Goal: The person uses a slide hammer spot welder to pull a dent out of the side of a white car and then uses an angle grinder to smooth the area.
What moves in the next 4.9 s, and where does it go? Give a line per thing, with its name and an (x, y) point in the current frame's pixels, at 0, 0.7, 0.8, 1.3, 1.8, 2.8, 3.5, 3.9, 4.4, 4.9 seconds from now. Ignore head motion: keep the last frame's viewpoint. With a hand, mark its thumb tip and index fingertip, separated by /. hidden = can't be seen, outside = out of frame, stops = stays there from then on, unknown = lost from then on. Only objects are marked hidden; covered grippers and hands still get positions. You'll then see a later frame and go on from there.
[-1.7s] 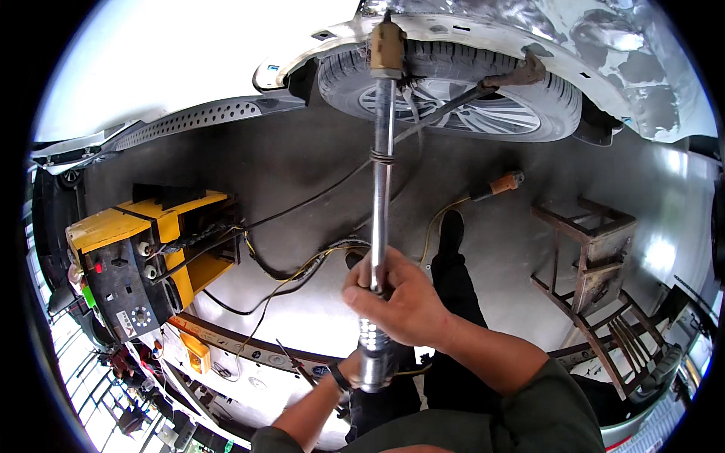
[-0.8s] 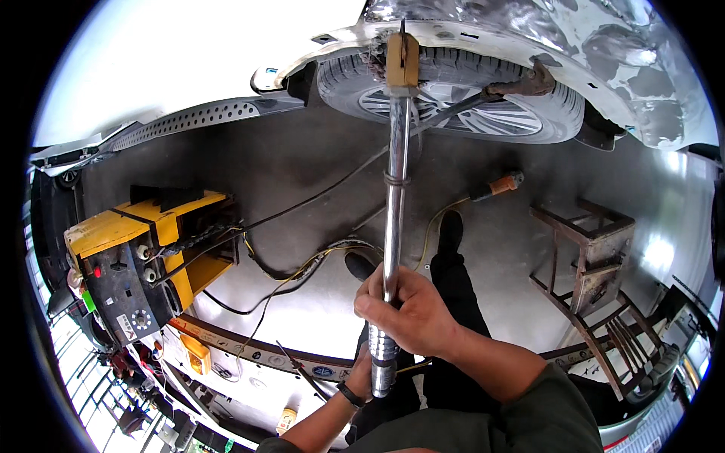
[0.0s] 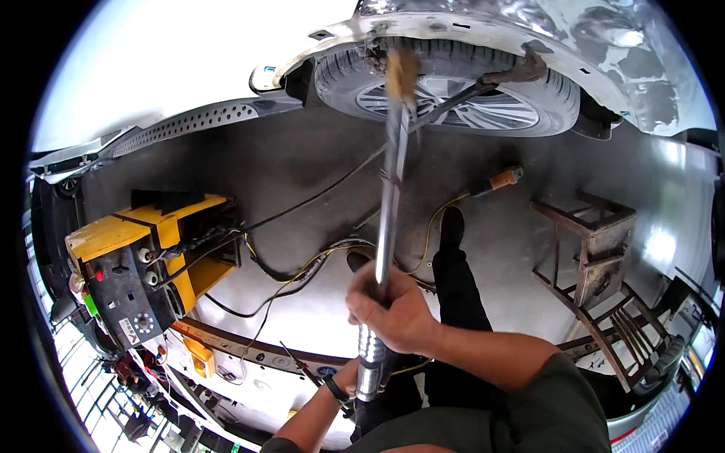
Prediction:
chrome slide hammer spot welder with brass tip: (387, 221) (391, 215) (389, 219) (402, 262) (394, 224) (398, 234) (390, 227) (387, 224) (409, 245) (396, 221)
left hand: (370, 352)/(384, 363) (381, 361)/(395, 366) (377, 368)/(393, 376) (372, 383)/(388, 389) (374, 368)/(391, 375) (373, 365)/(391, 371) (373, 379)/(392, 386) (373, 380)/(385, 390) (368, 379)/(390, 393) (375, 376)/(394, 384)
right hand: (352, 303)/(355, 291) (356, 301)/(359, 291) (352, 294)/(353, 288) (360, 350)/(362, 339) (355, 306)/(360, 302) (363, 322)/(370, 314) (353, 315)/(356, 310) (350, 313)/(353, 308) (366, 336)/(371, 324) (360, 318)/(363, 309)

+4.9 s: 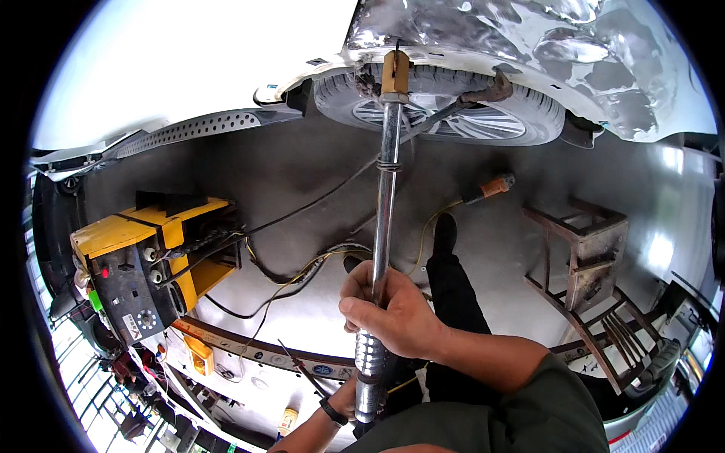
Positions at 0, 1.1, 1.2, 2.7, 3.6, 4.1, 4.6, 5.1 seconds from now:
chrome slide hammer spot welder with brass tip: (383, 226) (382, 225) (381, 224) (393, 251) (378, 235) (380, 231) (390, 222) (377, 214)
left hand: (365, 372)/(383, 379) (364, 365)/(379, 368) (363, 367)/(377, 369) (371, 389)/(390, 387) (361, 378)/(382, 390) (362, 377)/(380, 383) (362, 367)/(378, 377) (335, 350)/(334, 343)
right hand: (345, 309)/(348, 302) (349, 301)/(347, 286) (349, 303)/(345, 287) (355, 330)/(355, 323) (355, 210)/(345, 215) (347, 283)/(338, 262) (352, 282)/(349, 265) (344, 290)/(345, 259)

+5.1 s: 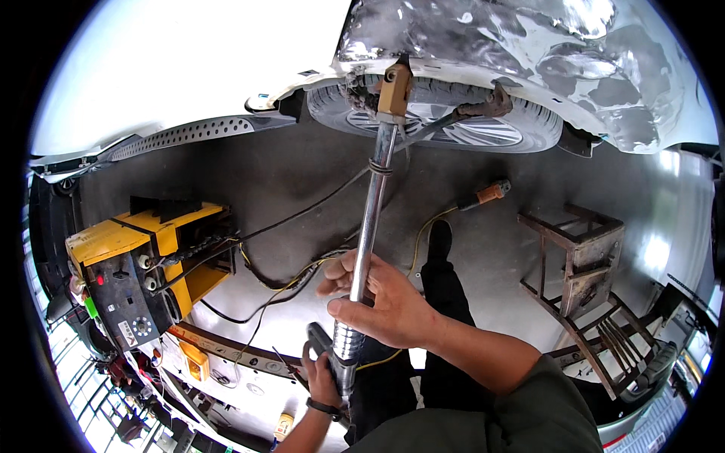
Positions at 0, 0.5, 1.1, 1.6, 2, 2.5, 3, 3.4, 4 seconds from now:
chrome slide hammer spot welder with brass tip: (368, 226) (396, 235) (384, 232) (391, 226) (374, 222) (396, 227) stops
left hand: (329, 360)/(328, 353) (358, 360)/(365, 351) (364, 371)/(380, 378) (367, 360)/(383, 365) (341, 359)/(336, 349) (374, 358)/(383, 355) (378, 361)/(389, 361) (385, 366)/(397, 364) (381, 367)/(395, 373)
right hand: (335, 310)/(335, 278) (359, 314)/(376, 301) (352, 315)/(362, 305) (353, 315)/(355, 306) (340, 297)/(346, 269) (360, 305)/(373, 292) (364, 309)/(378, 291) (364, 306)/(375, 294) (362, 307)/(373, 295)

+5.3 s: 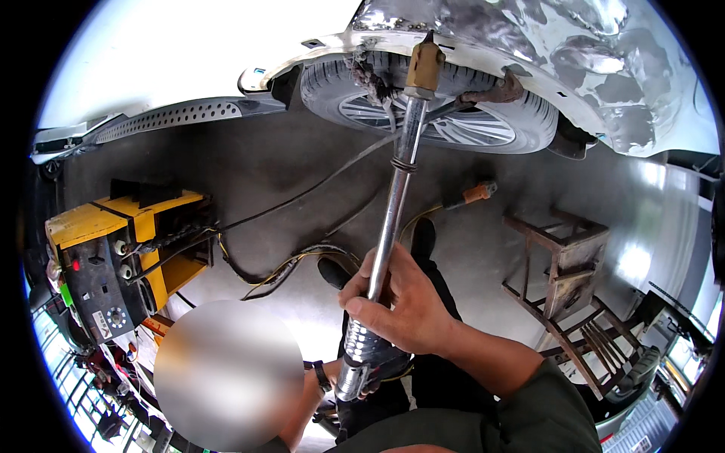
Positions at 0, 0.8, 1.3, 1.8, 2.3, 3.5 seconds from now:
chrome slide hammer spot welder with brass tip: (392, 219) (384, 218) (383, 224) (389, 223) (375, 218) (376, 216)
left hand: (365, 363)/(383, 371) (362, 364)/(374, 368) (349, 372)/(368, 379) (355, 368)/(369, 371) (352, 364)/(362, 371) (353, 357)/(368, 358)
right hand: (355, 310)/(367, 279) (348, 304)/(360, 283) (334, 309)/(342, 292) (345, 307)/(345, 288) (338, 310)/(345, 280) (343, 306)/(357, 293)

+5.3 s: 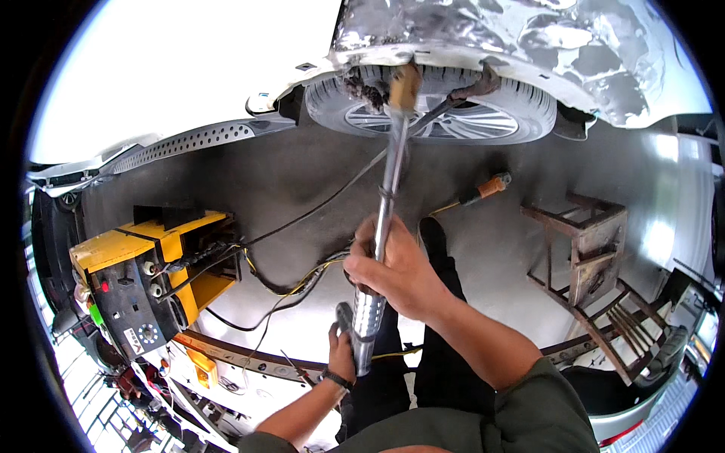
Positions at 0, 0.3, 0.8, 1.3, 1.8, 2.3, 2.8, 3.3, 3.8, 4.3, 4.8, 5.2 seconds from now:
chrome slide hammer spot welder with brass tip: (384, 215) (377, 220) (368, 230) (401, 254) (376, 220) (360, 235) (374, 248) (359, 227) (377, 241) (361, 225) (353, 225) (365, 233)
left hand: (348, 332)/(352, 325) (370, 353)/(385, 359) (366, 381)/(381, 385) (368, 378)/(383, 388) (367, 370)/(389, 375) (347, 379)/(370, 388) (348, 383)/(367, 393) (345, 374)/(365, 376) (357, 393)/(371, 385) (351, 374)/(365, 367) (343, 372)/(361, 375) (356, 376)/(377, 373)
right hand: (348, 265)/(360, 243) (353, 287)/(363, 258) (340, 315)/(337, 307) (365, 321)/(367, 310) (347, 312)/(342, 292) (321, 200)/(312, 182) (329, 333)/(327, 329) (310, 317)/(301, 304) (337, 340)/(326, 327) (306, 317)/(307, 310) (306, 317)/(304, 311) (310, 190)/(295, 189)

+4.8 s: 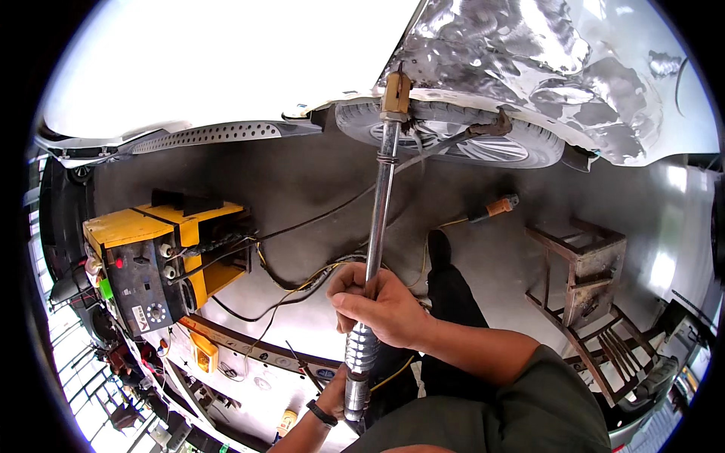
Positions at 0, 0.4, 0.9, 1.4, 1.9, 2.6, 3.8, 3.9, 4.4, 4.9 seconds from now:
chrome slide hammer spot welder with brass tip: (376, 232) (388, 241) (394, 238) (394, 242) (391, 239) (394, 238) (393, 242) (391, 243) (380, 246) (379, 257)
left hand: (347, 363)/(364, 369) (360, 368)/(378, 367) (367, 371)/(378, 362) (370, 368)/(381, 362) (369, 367)/(383, 368) (364, 363)/(382, 366) (360, 366)/(377, 378) (361, 369)/(376, 377) (344, 385)/(363, 390) (339, 385)/(361, 394)
right hand: (336, 303)/(334, 299) (360, 203)/(342, 199) (353, 269)/(340, 255) (350, 303)/(347, 300) (355, 247)/(341, 232) (350, 307)/(346, 304) (348, 304)/(341, 301) (347, 304)/(336, 299) (350, 294)/(330, 283) (337, 322)/(327, 311)

